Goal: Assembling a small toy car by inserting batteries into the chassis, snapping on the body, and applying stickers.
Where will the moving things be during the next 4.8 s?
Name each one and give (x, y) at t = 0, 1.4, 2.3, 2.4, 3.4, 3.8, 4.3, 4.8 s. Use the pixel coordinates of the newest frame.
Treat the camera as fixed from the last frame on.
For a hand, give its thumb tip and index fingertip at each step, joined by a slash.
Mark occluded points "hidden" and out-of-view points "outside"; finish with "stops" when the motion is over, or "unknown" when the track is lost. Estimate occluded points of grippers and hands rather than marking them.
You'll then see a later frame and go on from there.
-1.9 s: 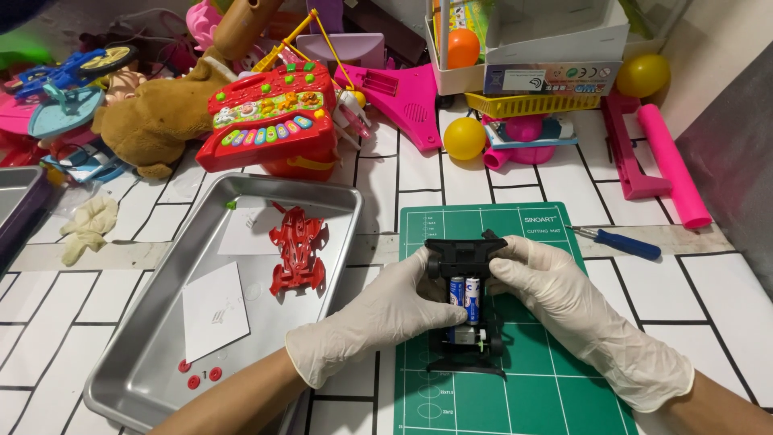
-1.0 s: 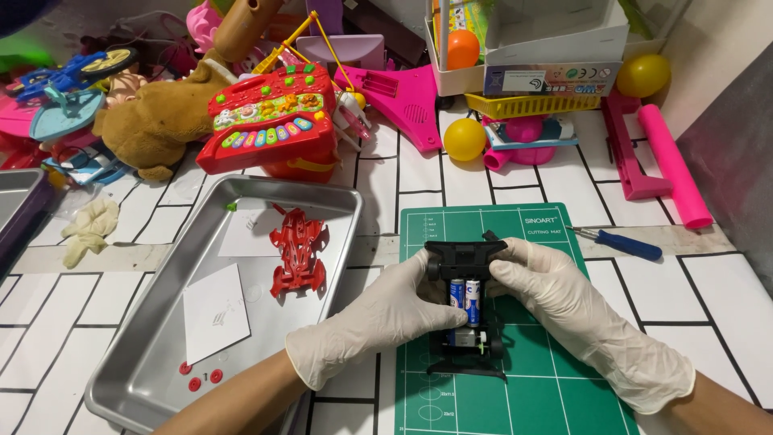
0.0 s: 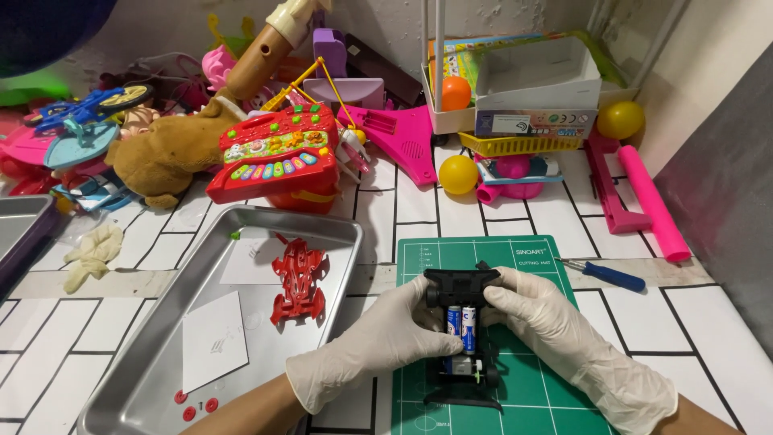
left hand: (463, 346)/(462, 295) (462, 336)/(462, 296) (458, 354)/(455, 262) (456, 354)/(455, 263) (459, 346)/(457, 277) (456, 344)/(447, 276) (456, 339)/(438, 292) (457, 317)/(439, 300)
right hand: (483, 290)/(462, 281) (483, 286)/(463, 280) (481, 292)/(470, 266) (483, 292)/(475, 266) (462, 341)/(452, 290) (465, 342)/(449, 290) (462, 340)/(448, 300) (466, 320)/(447, 294)

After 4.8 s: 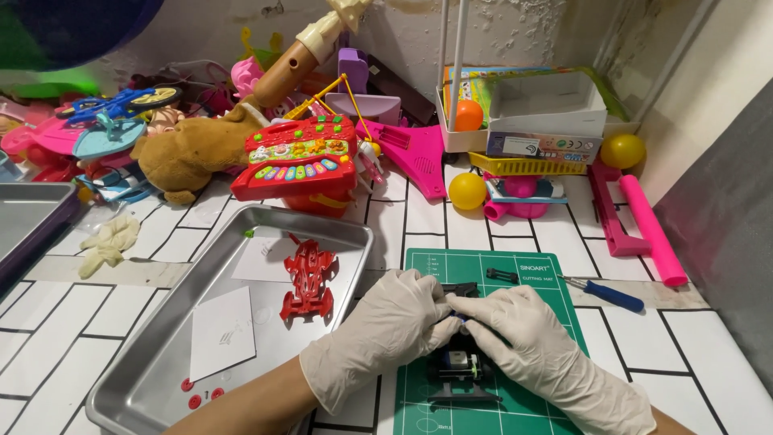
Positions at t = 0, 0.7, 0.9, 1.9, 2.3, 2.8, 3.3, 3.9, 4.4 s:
black toy car chassis: (459, 347) (454, 332) stops
pair of blue AA batteries: (457, 321) (458, 310) (456, 313) (273, 288) (179, 343) hidden hidden (181, 331) (181, 331)
small black plastic clip: (502, 275) (502, 275) (502, 275) (502, 275) (502, 275) (502, 275) (497, 273) (499, 277) (457, 312)
left hand: (459, 322)/(442, 306) (462, 333)/(475, 299) (459, 324)/(468, 304) (272, 299)/(260, 315) (183, 348)/(167, 356) (222, 317)/(214, 312) (296, 317)/(310, 303) (459, 359)/(450, 249) (449, 367)/(454, 266)
right hand: (469, 324)/(452, 298) (468, 306)/(460, 289) (466, 309)/(459, 295) (479, 313)/(467, 294) (479, 317)/(465, 299) (524, 273)/(517, 248) (505, 291)/(498, 263) (509, 282)/(501, 271) (464, 319)/(456, 312)

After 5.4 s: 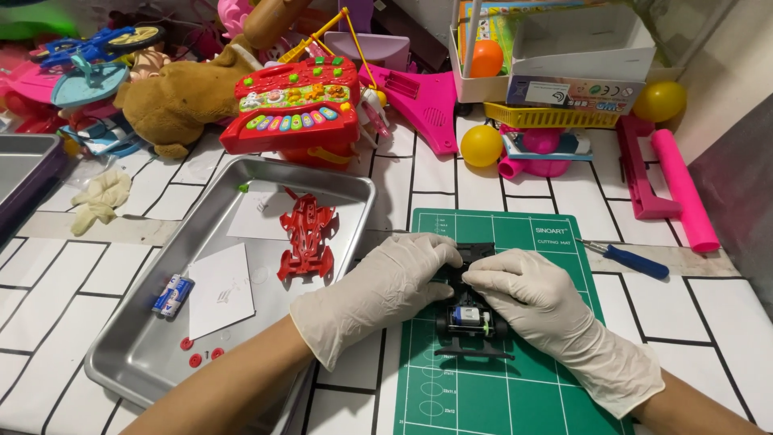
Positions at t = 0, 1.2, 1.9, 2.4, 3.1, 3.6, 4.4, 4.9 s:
left hand: (454, 291)/(456, 266) (461, 293)/(457, 278) (463, 287)/(454, 279) (461, 287)/(453, 284) (458, 287)/(454, 284) (451, 290)/(454, 267) (452, 279)/(462, 276) (453, 278)/(460, 276)
right hand: (479, 279)/(463, 276) (485, 286)/(471, 281) (509, 284)/(472, 285) (486, 278)/(472, 272) stops

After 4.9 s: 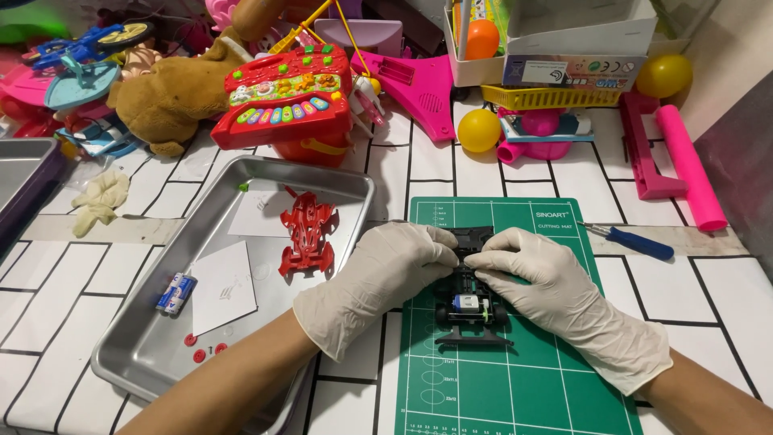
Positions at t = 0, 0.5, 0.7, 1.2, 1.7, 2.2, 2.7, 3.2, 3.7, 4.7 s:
right hand: (478, 267)/(468, 260) (478, 268)/(469, 263) (479, 268)/(468, 261) (479, 269)/(468, 260) (479, 270)/(466, 259) (480, 268)/(467, 259) (482, 264)/(469, 252) (480, 263)/(470, 254) (479, 262)/(470, 258) (492, 252)/(475, 246)

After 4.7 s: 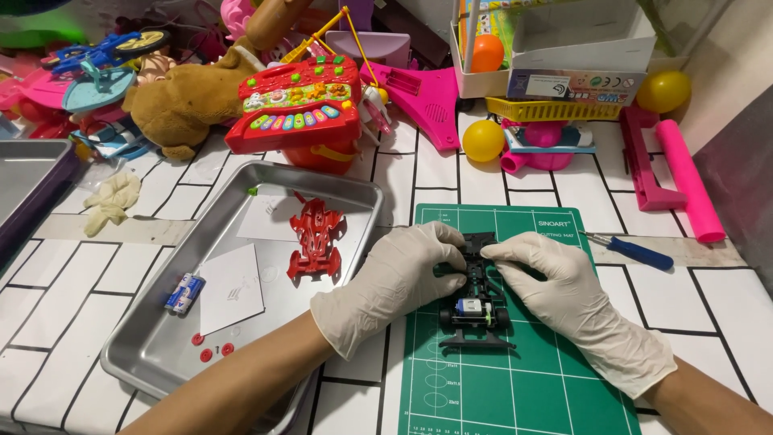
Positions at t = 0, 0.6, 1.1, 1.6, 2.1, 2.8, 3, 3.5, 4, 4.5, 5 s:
small black plastic clip: (475, 265) (476, 267) (470, 274) (474, 269) (470, 279) stops
red toy car body: (316, 240) (316, 240) (316, 240) (316, 240) (316, 240) (316, 240) (316, 240) (316, 240) (317, 235) (317, 218) (414, 252)
left hand: (459, 279)/(462, 269) (463, 283)/(459, 273) (462, 280)/(460, 276) (462, 268)/(466, 263) (409, 231)/(415, 206) (225, 333)/(225, 327) (216, 330)/(225, 322) (274, 300)/(284, 247) (306, 267)/(318, 254) (273, 215)/(295, 188) (383, 210)/(401, 194)
right hand: (496, 259)/(480, 252) (500, 260)/(482, 253) (485, 276)/(475, 274) (490, 271)/(481, 267) (505, 260)/(492, 245) (497, 273)/(482, 246) (497, 273)/(482, 247) (497, 272)/(481, 247) (497, 272)/(481, 246) (497, 271)/(481, 247) (493, 284)/(485, 249)

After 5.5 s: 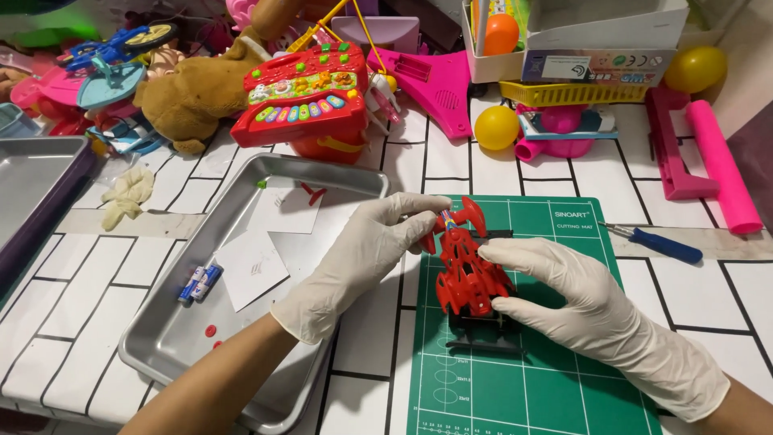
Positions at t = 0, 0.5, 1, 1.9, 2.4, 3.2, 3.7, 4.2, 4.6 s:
black toy car chassis: (483, 302) (483, 302) (483, 302) (480, 308) (473, 303) (465, 295) (466, 299) (465, 304) (463, 308)
red toy car body: (465, 262) (470, 263) (472, 269) (483, 296) (476, 291) (471, 288) (473, 291) (471, 296) (467, 299)
left hand: (430, 216)/(449, 208) (446, 241)/(453, 206) (456, 251)/(457, 206) (447, 256)/(466, 224) (443, 237)/(456, 220) (439, 234)/(456, 218) (440, 235)/(456, 220) (437, 238)/(454, 222) (439, 235)/(457, 228)
right hand: (492, 303)/(487, 253) (496, 304)/(489, 262) (496, 315)/(487, 276) (514, 342)/(502, 309) (509, 345)/(497, 309) (507, 338)/(496, 305) (506, 344)/(501, 314) (506, 352)/(502, 322) (502, 351)/(500, 321)

